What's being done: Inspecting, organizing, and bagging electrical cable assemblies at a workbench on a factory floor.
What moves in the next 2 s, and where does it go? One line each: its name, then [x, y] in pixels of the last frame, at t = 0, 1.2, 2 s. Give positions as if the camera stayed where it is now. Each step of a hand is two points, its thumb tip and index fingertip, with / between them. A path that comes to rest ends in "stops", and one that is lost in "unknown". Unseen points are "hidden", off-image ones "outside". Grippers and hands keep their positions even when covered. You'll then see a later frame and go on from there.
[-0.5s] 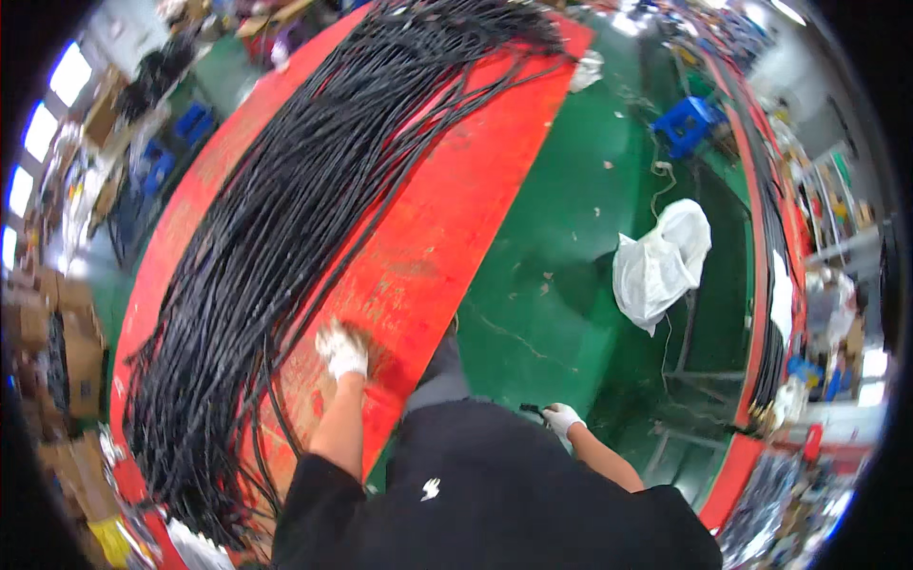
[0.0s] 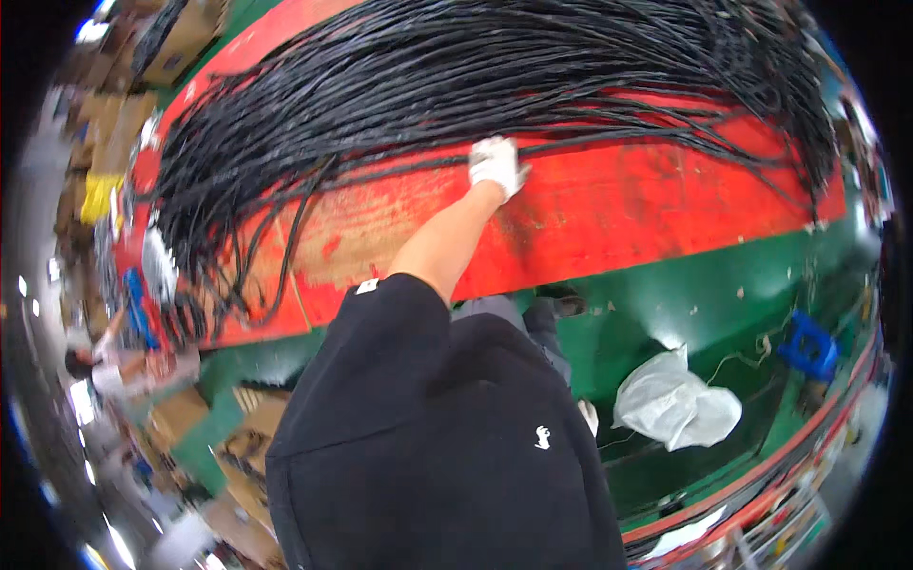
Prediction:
long black cable assembly: [494, 155] [729, 159] [780, 211]
long black cable assembly: hidden [747, 158] [762, 184]
left hand: [530, 168]/[512, 153] [740, 181]/[731, 175] [792, 213]/[780, 211]
right hand: [583, 401]/[580, 397] [743, 346]/[738, 343] [809, 194]/[798, 197]

